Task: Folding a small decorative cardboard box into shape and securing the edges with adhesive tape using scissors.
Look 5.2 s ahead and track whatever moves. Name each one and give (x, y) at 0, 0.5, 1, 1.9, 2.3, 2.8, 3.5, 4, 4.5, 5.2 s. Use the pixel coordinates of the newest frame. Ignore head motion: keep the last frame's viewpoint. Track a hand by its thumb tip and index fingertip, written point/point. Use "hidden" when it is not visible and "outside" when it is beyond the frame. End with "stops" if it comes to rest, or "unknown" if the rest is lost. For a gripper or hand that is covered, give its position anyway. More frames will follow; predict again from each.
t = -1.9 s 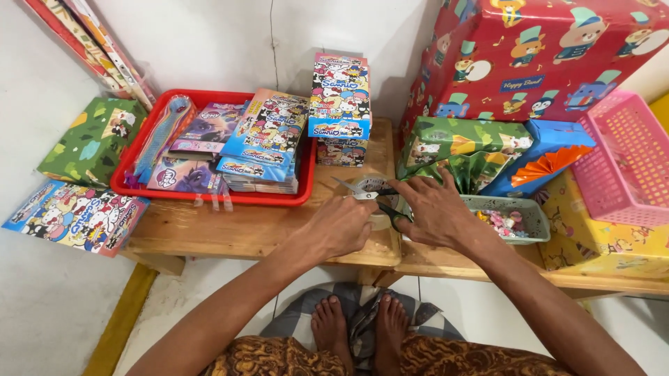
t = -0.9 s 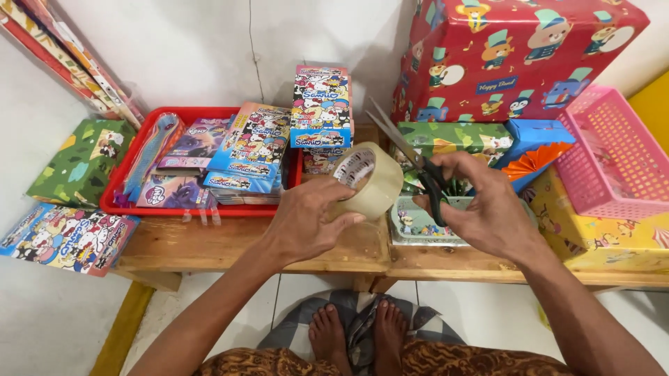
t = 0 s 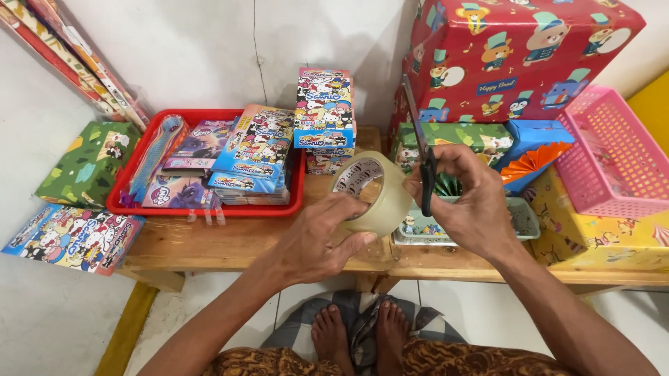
roll of clear adhesive tape: (373, 192) (359, 178) (340, 164) (360, 170) (336, 171) (322, 159) (331, 168) (336, 171) (341, 174) (336, 169)
scissors with black and green handles: (424, 155) (397, 141) (365, 107) (386, 109) (446, 86) (416, 166) (405, 174) (404, 173) (404, 173) (431, 170)
left hand: (369, 235)/(370, 216) (365, 213)/(365, 195) (342, 194)/(338, 179) (375, 190)/(365, 178) (353, 192)/(343, 175) (342, 174)/(332, 164) (352, 185)/(346, 167) (359, 191)/(353, 175) (363, 197)/(354, 182) (356, 194)/(349, 168)
right hand: (410, 187)/(423, 161) (404, 168)/(409, 142) (400, 149)/(386, 105) (401, 152)/(398, 113) (431, 137)/(439, 107) (430, 219)/(425, 173) (420, 223)/(415, 177) (421, 220)/(414, 177) (418, 219)/(414, 179) (426, 200)/(428, 187)

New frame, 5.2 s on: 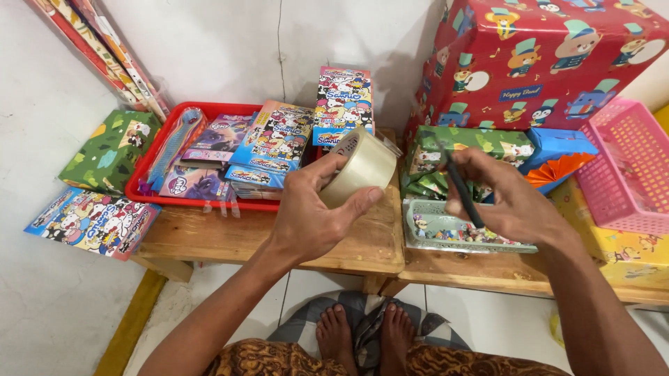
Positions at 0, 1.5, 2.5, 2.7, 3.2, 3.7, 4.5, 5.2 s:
roll of clear adhesive tape: (359, 167) (375, 178) (381, 184) (379, 181) (376, 187) (378, 185) (347, 160) (364, 171)
scissors with black and green handles: (454, 173) (427, 162) (430, 191) (433, 161) (423, 157) (423, 172) (471, 168) (430, 186)
left hand: (380, 192)/(372, 166) (395, 215)/(384, 184) (398, 207)/(390, 193) (394, 204)/(378, 178) (393, 215)/(382, 190) (397, 209)/(387, 193) (366, 184)/(353, 162) (383, 197)/(371, 176)
right hand: (447, 203)/(449, 190) (423, 185)/(441, 159) (437, 185)/(438, 173) (431, 178)/(450, 159) (412, 181)/(435, 158) (426, 186)/(439, 165) (462, 221)/(456, 151) (439, 240)/(433, 180)

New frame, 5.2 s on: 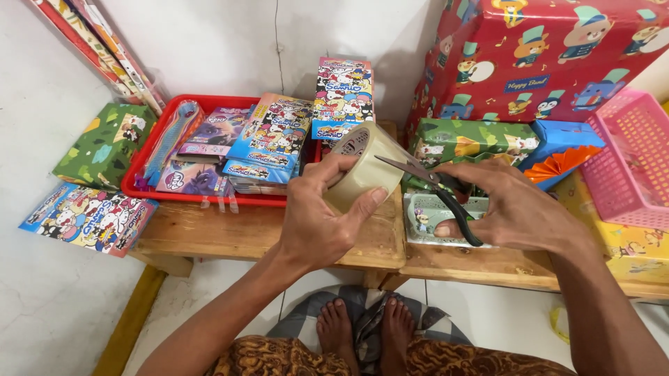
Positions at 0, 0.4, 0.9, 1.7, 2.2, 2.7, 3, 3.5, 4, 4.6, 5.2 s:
roll of clear adhesive tape: (365, 166) (366, 168) (369, 171) (369, 171) (367, 172) (368, 173) (367, 171) (370, 181) (354, 200) (362, 214) (362, 214)
scissors with black and green handles: (433, 181) (432, 179) (432, 180) (433, 179) (435, 177) (437, 173) (438, 169) (464, 151) (436, 170) (407, 189) (398, 199)
cut strip of clear tape: hidden hidden hidden hidden hidden hidden hidden (423, 109) (390, 147) (369, 182) hidden
left hand: (385, 194)/(373, 172) (386, 196)/(374, 175) (385, 199)/(372, 176) (386, 198)/(371, 176) (387, 201)/(370, 173) (387, 203)/(369, 173) (387, 203)/(369, 171) (387, 220)/(380, 183) (351, 228)/(362, 211) (376, 188)/(371, 157) (361, 190)/(361, 188)
right hand: (442, 237)/(435, 174) (440, 237)/(433, 174) (438, 234)/(432, 176) (437, 229)/(433, 179) (442, 221)/(436, 176) (443, 213)/(437, 168) (443, 208)/(438, 163) (460, 194)/(467, 145) (442, 209)/(450, 157) (460, 203)/(429, 163) (446, 209)/(420, 173)

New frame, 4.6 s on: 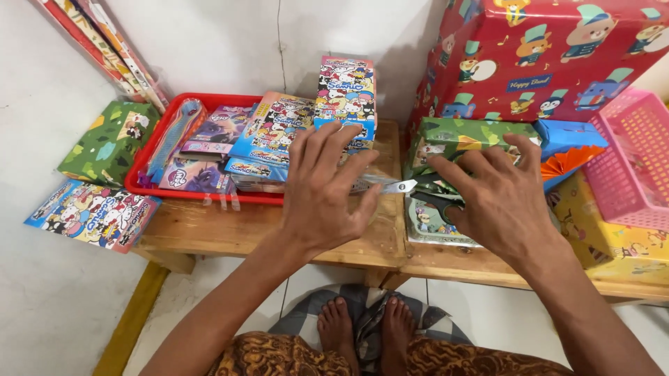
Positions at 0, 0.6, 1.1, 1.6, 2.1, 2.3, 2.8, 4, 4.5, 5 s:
scissors with black and green handles: (409, 187) (400, 197) (401, 196) (403, 193) (413, 184) (422, 174) (444, 204) (429, 215) stops
cut strip of clear tape: (371, 180) hidden hidden hidden (368, 174) (354, 159) (359, 173) (370, 193) stops
left hand: (378, 185)/(374, 154) (363, 187)/(363, 185) (367, 191)/(369, 180) (367, 187)/(369, 187) (377, 193)/(376, 187) (333, 163)/(367, 148) (323, 143)/(367, 157) (351, 152)/(390, 184) (354, 155)/(393, 184) (356, 156)/(393, 185)
right hand: (462, 201)/(432, 161) (448, 207)/(422, 171) (449, 207)/(423, 171) (454, 208)/(427, 168) (461, 205)/(440, 166) (454, 208)/(444, 174) (457, 257)/(447, 209) (443, 261)/(451, 239) (444, 261)/(453, 242) (442, 259)/(457, 245)

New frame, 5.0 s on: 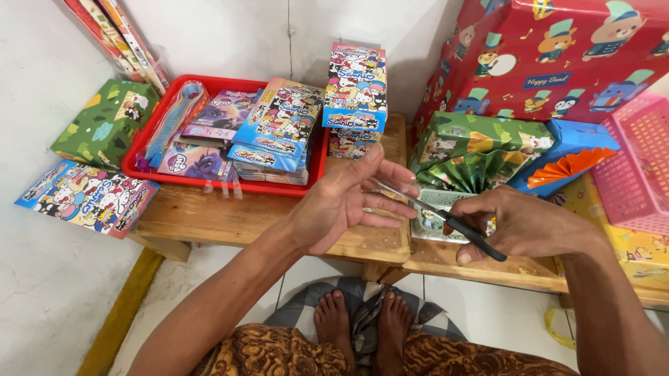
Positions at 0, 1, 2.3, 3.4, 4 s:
scissors with black and green handles: (441, 214) (439, 219) (443, 205) (411, 195) (366, 195)
left hand: (375, 149)/(411, 181) (372, 149)/(409, 176) (387, 186)/(364, 106) (339, 166)/(304, 87) (347, 184)/(330, 101)
right hand: (453, 259)/(467, 244) (453, 266)/(456, 246) (445, 251)/(454, 235) (445, 220)/(432, 201) (400, 215)/(381, 171)

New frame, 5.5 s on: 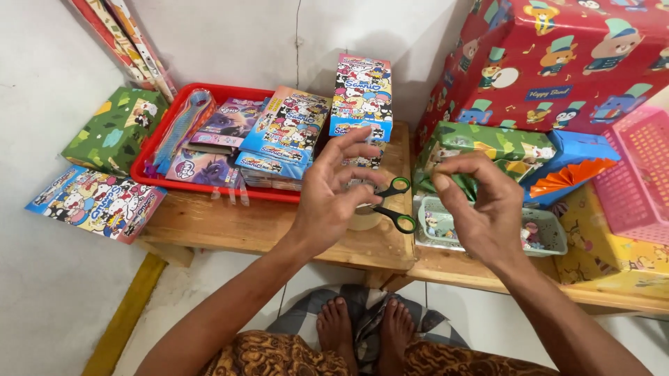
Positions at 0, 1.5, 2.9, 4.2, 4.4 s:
small Sanrio cardboard box with blue flap: (363, 96) (363, 96) (388, 206) (418, 201) (419, 204)
left hand: (366, 193)/(370, 132) (415, 99)/(372, 30) (323, 120)/(307, 75) (402, 197)/(370, 109) (404, 199)/(373, 113)
right hand: (442, 178)/(435, 170) (434, 196)/(454, 157) (426, 222)/(473, 156) (469, 191)/(502, 129) (466, 191)/(502, 128)

